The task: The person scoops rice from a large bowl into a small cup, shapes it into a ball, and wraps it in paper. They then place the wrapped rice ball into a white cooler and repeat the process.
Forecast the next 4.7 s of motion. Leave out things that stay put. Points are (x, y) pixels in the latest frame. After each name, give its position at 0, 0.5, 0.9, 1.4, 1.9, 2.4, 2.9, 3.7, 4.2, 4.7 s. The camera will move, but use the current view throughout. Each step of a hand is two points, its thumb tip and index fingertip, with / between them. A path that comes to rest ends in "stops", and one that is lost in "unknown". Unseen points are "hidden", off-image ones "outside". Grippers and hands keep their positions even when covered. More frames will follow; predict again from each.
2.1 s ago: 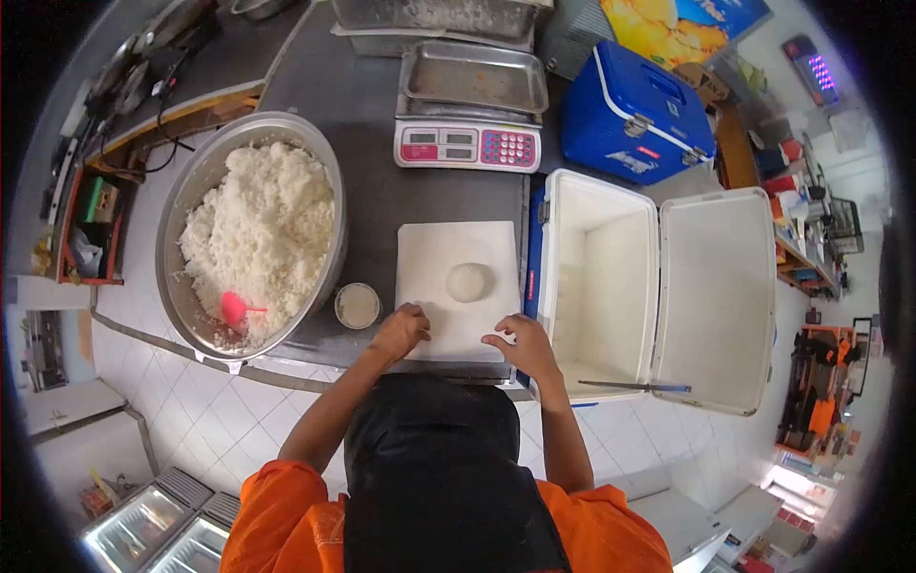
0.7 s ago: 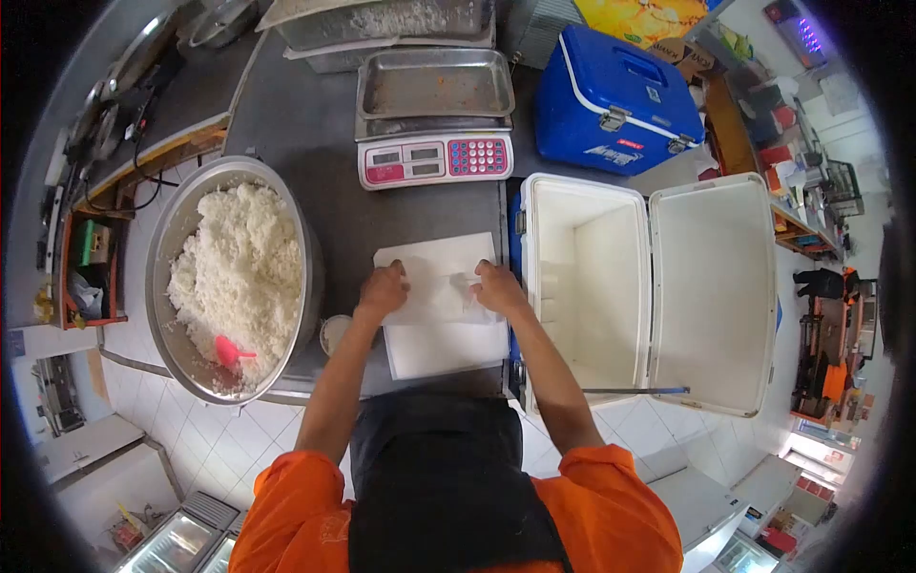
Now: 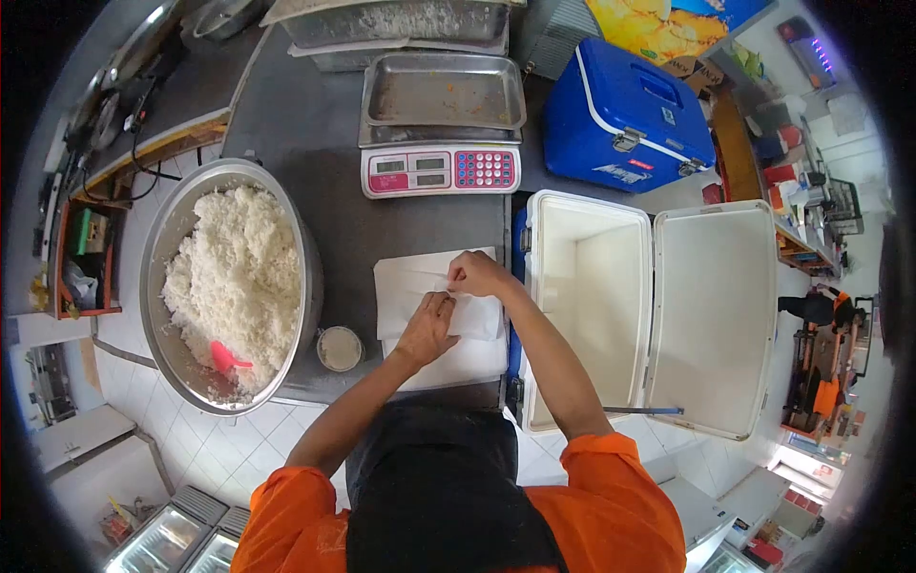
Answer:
rice ball: hidden hidden hidden (451, 322) (450, 321) (451, 319) (442, 324) (439, 313) (466, 338) (565, 348)
white wrapping paper sheet: (437, 302) (440, 315) (443, 320) (450, 322) (450, 321) (451, 319) (442, 324) (438, 313) (465, 338) (566, 348)
left hand: (458, 338)/(454, 302) (453, 343)/(449, 317) (414, 323)/(419, 321) (444, 336)/(449, 318) (420, 327)/(425, 313) (427, 316)/(429, 308) (437, 353)/(425, 318) (442, 367)/(426, 322) (439, 335)/(462, 332) (566, 341)/(563, 326)
right hand: (455, 291)/(454, 283) (462, 336)/(456, 325) (467, 337)/(460, 323) (463, 333)/(464, 321) (475, 334)/(476, 324) (475, 320)/(475, 311) (442, 353)/(464, 317) (418, 323)/(452, 302) (449, 354)/(487, 328) (573, 368)/(591, 330)

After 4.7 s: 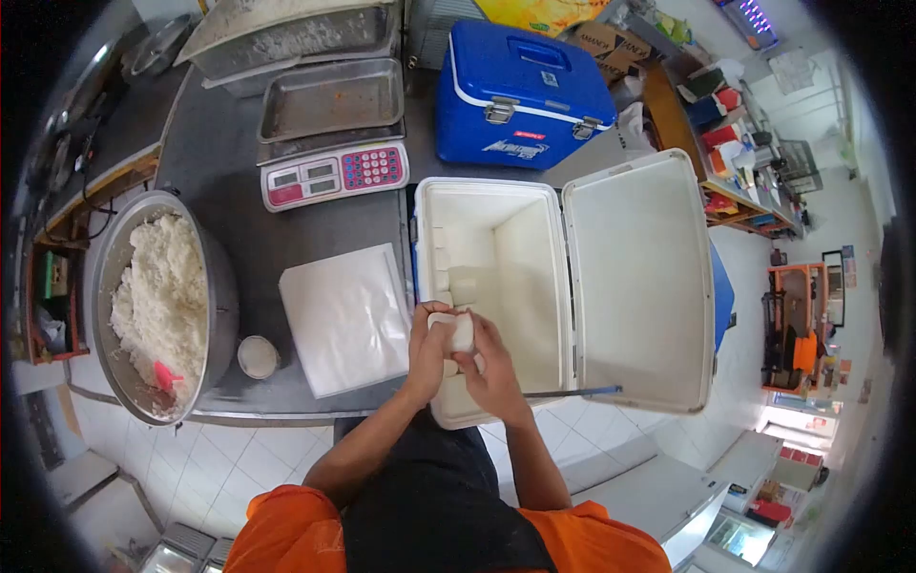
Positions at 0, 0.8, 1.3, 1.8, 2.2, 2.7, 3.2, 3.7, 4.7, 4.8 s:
small metal cup: (258, 357) (258, 357) (258, 357) (259, 356) (321, 362) (326, 346) (332, 331) (333, 323) (180, 472) (170, 467)
rice ball: (454, 332) (459, 274) (448, 270) hidden hidden hidden hidden hidden hidden hidden
white wrapping paper sheet: (454, 332) (459, 274) (448, 270) hidden hidden hidden hidden hidden hidden hidden
left hand: (447, 324)/(446, 309) (416, 418)/(394, 413) (308, 425)/(306, 420) (246, 393)/(254, 392) (298, 336)/(325, 341) (344, 329)/(334, 308) (306, 336)/(298, 321) (317, 359)/(304, 336) (159, 468)/(170, 456) (150, 469)/(157, 453)
right hand: (460, 352)/(473, 309) (452, 274)/(451, 265) (472, 241)/(474, 237) (256, 378)/(262, 327) (312, 400)/(348, 352) (395, 428)/(433, 401) (335, 358)/(337, 328) (346, 336)/(323, 332) (152, 389)/(157, 383) (157, 375)/(163, 372)

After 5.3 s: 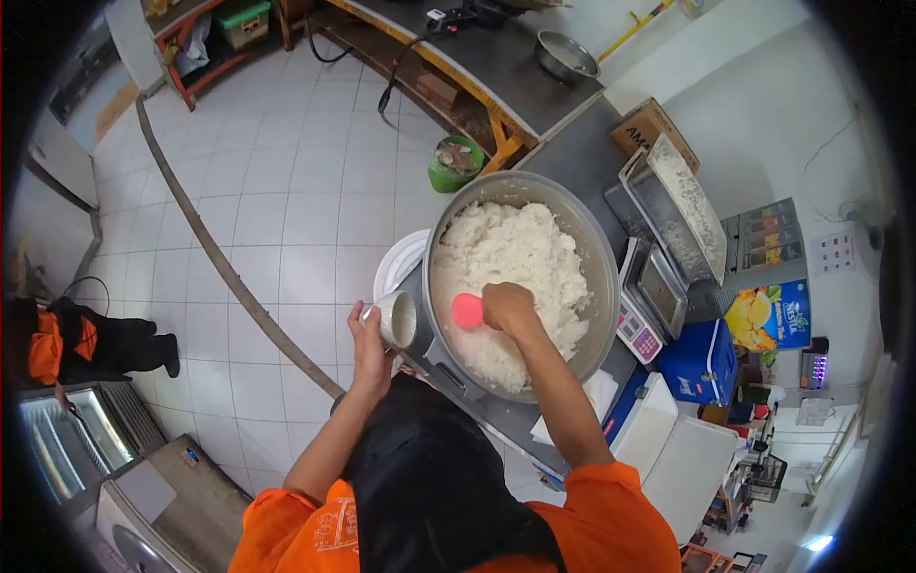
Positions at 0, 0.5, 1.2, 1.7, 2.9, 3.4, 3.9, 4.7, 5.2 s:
small metal cup: (395, 318) (414, 270) (412, 267) (411, 268) (511, 285) (507, 295) (483, 257) (508, 229) (494, 217)
pink rice scoop: (468, 309) (457, 253) (454, 291) (471, 340) (554, 284) (504, 296) (488, 274) (523, 294) (524, 299)
left hand: (367, 308)/(374, 300) (429, 280)/(408, 251) (424, 278)/(405, 248) (426, 278)/(407, 248) (499, 263)/(518, 271) (497, 275)/(515, 281) (452, 228)/(490, 232) (450, 201)/(498, 206) (440, 193)/(485, 194)
right hand: (493, 308)/(497, 306) (472, 268)/(477, 263) (481, 304)/(481, 296) (499, 340)/(495, 344) (581, 319)/(580, 301) (541, 319)/(535, 326) (543, 309)/(537, 290) (579, 306)/(566, 290) (579, 311)/(570, 301)

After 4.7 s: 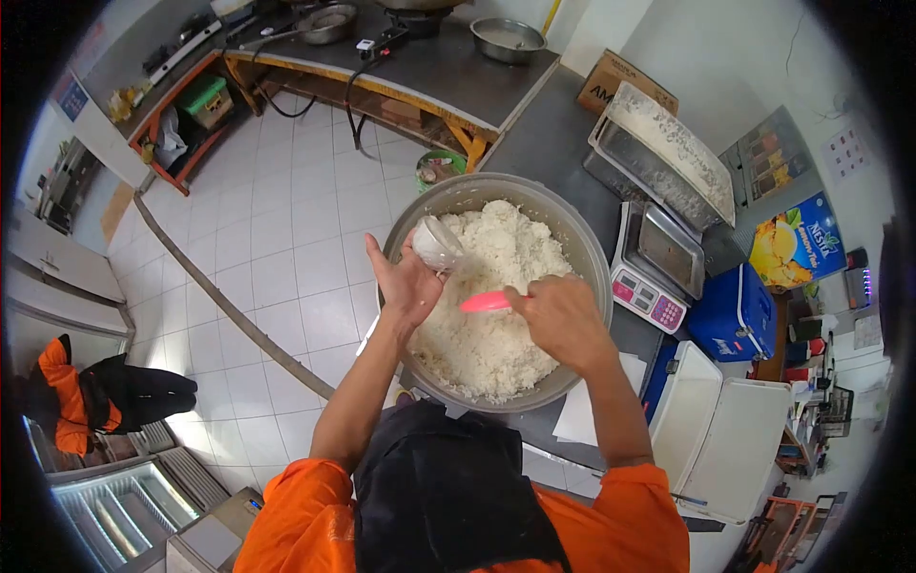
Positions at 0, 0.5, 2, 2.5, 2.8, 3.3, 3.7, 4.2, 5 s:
small metal cup: (437, 244) (420, 236) (451, 296) (436, 310) (404, 342) (550, 426) (541, 399) stops
pink rice scoop: (487, 301) (493, 305) (490, 292) (451, 304) (450, 329) stops
white wrapping paper sheet: (590, 403) (590, 403) (590, 403) (590, 403) (590, 403) (590, 403) (590, 403) (609, 395) (608, 399)
left hand: (365, 237)/(428, 222) (355, 233)/(411, 215) (428, 277)/(459, 270) (417, 288)/(444, 285) (377, 326)/(408, 313) (513, 454)/(520, 460) (561, 450)/(559, 448) (582, 415)/(580, 414) (580, 445)/(583, 438)
right hand: (523, 306)/(507, 292) (529, 310)/(520, 300) (503, 338)/(495, 310) (476, 340)/(467, 325) (441, 374)/(468, 307) (532, 437)/(586, 417) (593, 429)/(611, 412) (623, 433)/(630, 420) (611, 444)/(611, 439)

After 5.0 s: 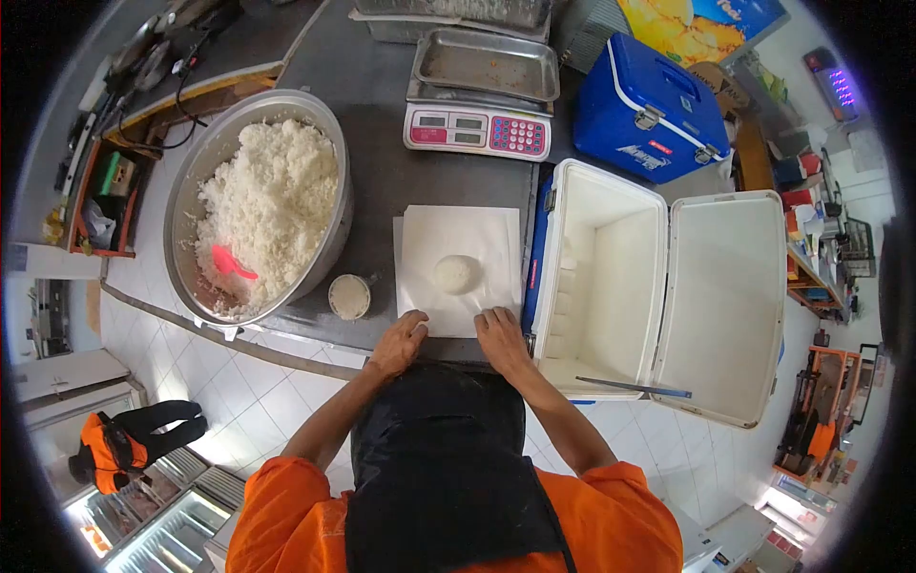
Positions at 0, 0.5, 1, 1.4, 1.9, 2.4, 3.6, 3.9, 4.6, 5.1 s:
rice ball: (455, 274) (457, 289) (456, 284) (455, 289) (453, 295) (457, 289) (465, 297) (535, 310) (564, 240) (568, 235)
white wrapping paper sheet: (458, 271) (460, 266) (457, 267) (448, 291) (455, 297) (457, 289) (466, 297) (535, 310) (564, 240) (568, 235)
left hand: (421, 341)/(424, 330) (420, 285)/(411, 272) (450, 326)/(459, 307) (449, 322)/(456, 299) (441, 317)/(443, 301) (430, 287)/(422, 261) (451, 299)/(467, 296) (523, 290)/(528, 296) (561, 322)/(549, 298) (492, 348)/(474, 334)
right hand: (484, 330)/(483, 323) (485, 280)/(489, 275) (460, 241)/(462, 227) (466, 287)/(468, 286) (476, 313)/(473, 302) (482, 286)/(496, 276) (458, 318)/(483, 285) (540, 328)/(559, 290) (564, 242)/(558, 230) (572, 236)/(577, 226)

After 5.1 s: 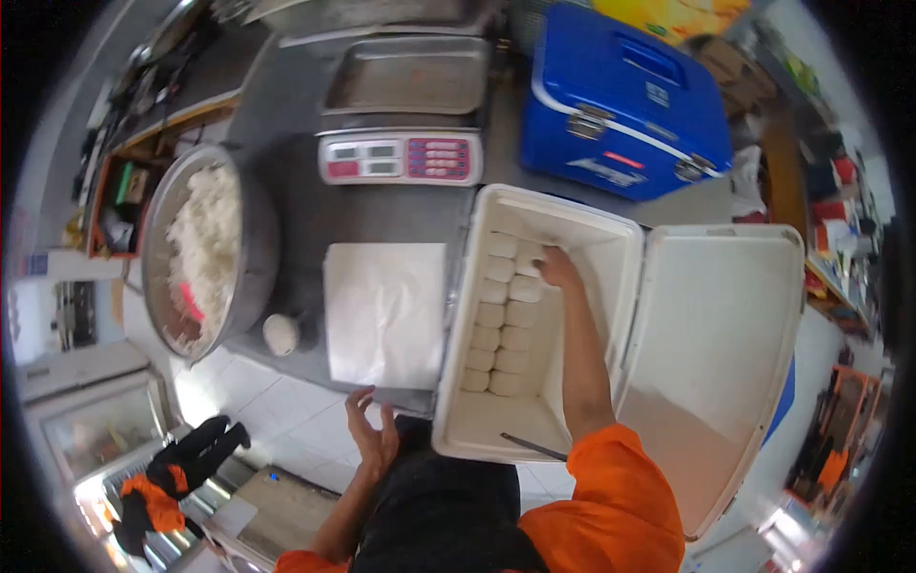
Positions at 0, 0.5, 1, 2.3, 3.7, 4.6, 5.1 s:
small metal cup: (281, 334) (281, 334) (310, 358) (253, 398) (155, 324) (137, 328) (174, 292)
pink rice scoop: (190, 301) (190, 301) (190, 301) (190, 301) (202, 317) (186, 305) (166, 294)
left hand: (386, 404)/(369, 388) (274, 375)/(281, 373) (294, 328)/(321, 340) (240, 396)/(254, 382) (146, 318)/(153, 312) (129, 324)/(134, 316) (162, 278)/(167, 277)
right hand: (531, 264)/(543, 249) (275, 357)/(271, 315) (298, 387)/(316, 337) (258, 373)/(263, 366) (196, 326)/(204, 319) (179, 317)/(188, 316) (165, 320)/(165, 296)

